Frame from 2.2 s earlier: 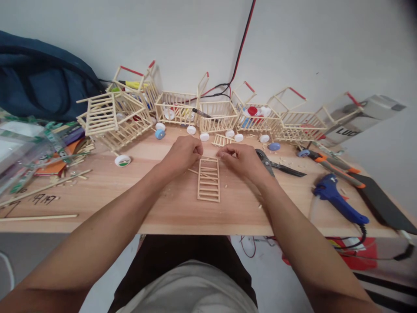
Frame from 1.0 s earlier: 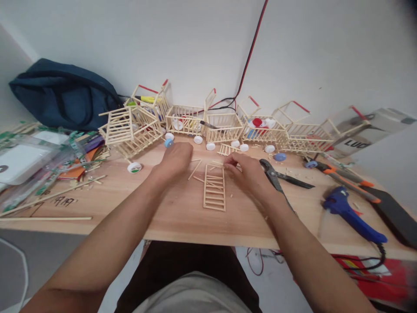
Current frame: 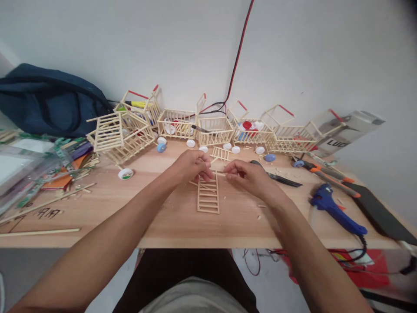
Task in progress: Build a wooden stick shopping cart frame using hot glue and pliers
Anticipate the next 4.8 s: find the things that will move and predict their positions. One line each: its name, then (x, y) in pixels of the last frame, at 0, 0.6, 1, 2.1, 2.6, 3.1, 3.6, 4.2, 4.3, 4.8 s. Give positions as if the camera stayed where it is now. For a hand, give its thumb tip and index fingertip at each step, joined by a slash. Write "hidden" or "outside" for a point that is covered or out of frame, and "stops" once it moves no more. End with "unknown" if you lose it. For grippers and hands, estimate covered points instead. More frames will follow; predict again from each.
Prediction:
short wooden stick: (220, 173) (232, 185) (228, 184) (244, 172) (244, 172) (246, 177) (245, 175) (247, 176) (246, 176) (242, 178)
short wooden stick: (213, 162) (223, 167) (227, 178) (241, 170) (240, 170) (245, 175) (244, 173) (245, 174) (245, 174) (239, 171)
left hand: (214, 166)/(210, 167) (227, 173)/(220, 174) (237, 186)/(228, 185) (237, 187)/(236, 187) (242, 188)/(238, 192) (246, 196)/(244, 196) (245, 195)/(241, 196) (248, 194)/(244, 197) (247, 189)/(244, 195) (241, 183)/(236, 169)
right hand: (229, 176)/(227, 176) (242, 185)/(241, 188) (232, 177)/(231, 175) (241, 170)/(241, 175) (234, 174)/(233, 175) (242, 175)/(239, 182) (240, 175)/(238, 183) (240, 175)/(238, 183) (240, 175)/(239, 186) (236, 175)/(241, 188)

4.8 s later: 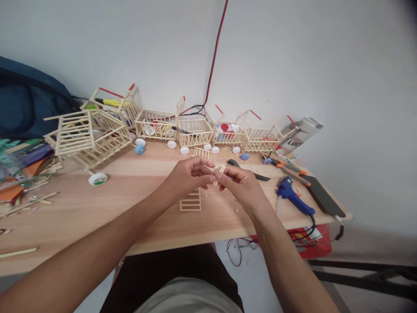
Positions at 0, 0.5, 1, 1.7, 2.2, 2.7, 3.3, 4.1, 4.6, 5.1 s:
short wooden stick: (220, 176) (220, 175) (238, 177) (208, 166) (200, 160) (197, 156) (215, 165) (213, 164) (217, 163) (218, 164)
short wooden stick: (217, 170) (212, 168) (214, 190) stops
black cutting pliers: (235, 164) (235, 164) (235, 164) (235, 164) (243, 183) (245, 177) (234, 180) (218, 175) (227, 174) (228, 176)
left hand: (219, 180)/(214, 168) (217, 180)/(212, 176) (208, 188)/(206, 195) (207, 170)/(207, 170) (201, 163)/(199, 161) (198, 160)/(196, 159) (213, 171)/(216, 167) (209, 169)/(216, 165) (213, 169)/(219, 165) (213, 170)/(223, 167)
right hand: (214, 174)/(219, 185) (220, 174)/(223, 176) (240, 175)/(235, 175) (244, 184)/(254, 169) (246, 197)/(245, 178) (252, 184)/(251, 171) (236, 193)/(224, 193) (227, 194)/(220, 187) (227, 195)/(226, 187) (227, 194)/(228, 199)

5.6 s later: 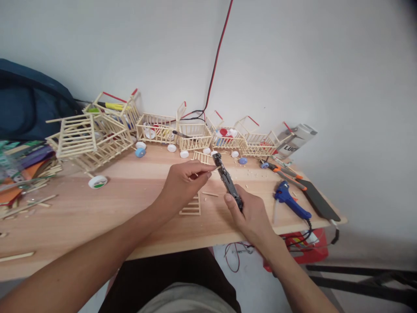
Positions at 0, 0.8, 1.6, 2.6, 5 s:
short wooden stick: (214, 169) (216, 169) (194, 176) (192, 176) (187, 175)
black cutting pliers: (227, 180) (238, 178) (240, 180) (242, 181) hidden
left hand: (212, 174)/(220, 169) (212, 174)/(218, 172) (192, 180)/(192, 182) (186, 177)/(189, 180) (175, 175)/(179, 178)
right hand: (225, 196)/(230, 204) (236, 192)/(236, 204) (244, 179)/(232, 191) (246, 179)/(234, 192) unknown

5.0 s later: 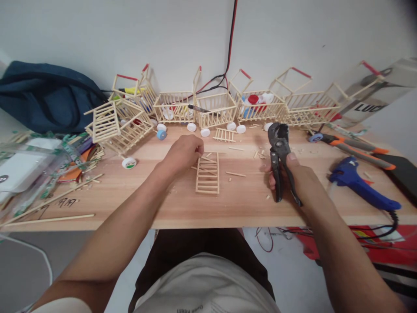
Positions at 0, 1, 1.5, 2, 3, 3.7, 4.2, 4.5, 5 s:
short wooden stick: (236, 174) (236, 174) (236, 174) (236, 174) (213, 154) (208, 150) (210, 152) (212, 152) (216, 146)
left hand: (196, 154)/(200, 157) (198, 153)/(203, 156) (197, 150)/(201, 154) (182, 143)/(186, 145) (204, 152)/(206, 154) (202, 145)/(207, 147) (202, 148)/(207, 150) (203, 151)/(207, 155) (215, 149)/(215, 149)

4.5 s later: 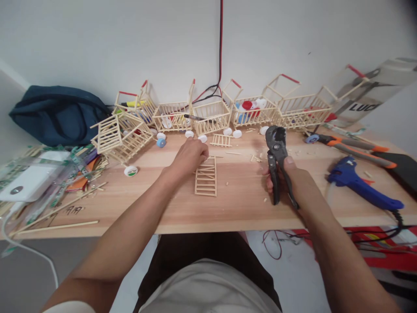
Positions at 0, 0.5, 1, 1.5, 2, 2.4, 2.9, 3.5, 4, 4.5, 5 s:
short wooden stick: (210, 157) (212, 152) (229, 144) (224, 143) (225, 144) (228, 144) (225, 148) (227, 149) (228, 148) (227, 150) (223, 149)
black cutting pliers: (278, 159) (277, 158) (261, 157) (242, 155) (243, 155) (245, 157) (246, 158) (245, 159) (242, 157) (250, 158) (244, 157)
left hand: (201, 157)/(205, 161) (211, 155)/(212, 155) (229, 152)/(228, 144) (224, 149)/(231, 141) (226, 151)/(230, 144) (229, 152)/(232, 142) (228, 152)/(231, 147) (227, 154)/(231, 147) (229, 153)/(231, 145) (230, 153)/(231, 151) (225, 151)/(226, 146)
right hand: (284, 159)/(266, 173) (284, 157)/(263, 171) (270, 169)/(249, 171) (251, 171)/(241, 171) (243, 176)/(247, 171) (252, 173)/(241, 174) (241, 180)/(252, 164) (242, 178)/(249, 174) (248, 172)/(246, 179) (248, 178)/(256, 167) (242, 177)/(253, 167)

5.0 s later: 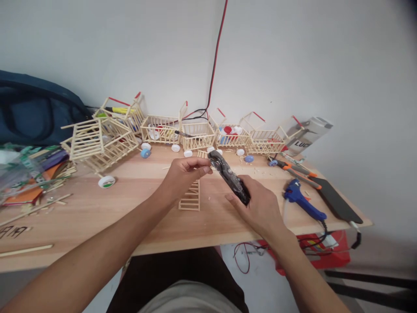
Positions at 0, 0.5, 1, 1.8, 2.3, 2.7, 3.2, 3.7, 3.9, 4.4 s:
short wooden stick: (211, 168) (211, 167) (209, 166) (209, 163) (202, 157) (194, 150) (216, 170) (212, 172) (210, 175) (210, 177)
black cutting pliers: (228, 176) (227, 174) (225, 174) (226, 173) (243, 167) (248, 177) stops
left hand: (213, 170)/(214, 165) (212, 170)/(213, 167) (211, 169)/(212, 165) (210, 165)/(211, 163) (204, 158)/(203, 162) (196, 154)/(195, 153) (215, 173)/(214, 180) (214, 171)/(214, 170) (212, 169)/(209, 173) (212, 168)/(208, 174)
right hand: (225, 193)/(233, 184) (223, 192)/(231, 183) (222, 189)/(230, 186) (226, 187)/(230, 186) (241, 175)/(249, 182) (242, 182)/(260, 179) (227, 172)/(223, 167) (218, 177)/(218, 185) (213, 181)/(210, 185) (215, 185)/(212, 189)

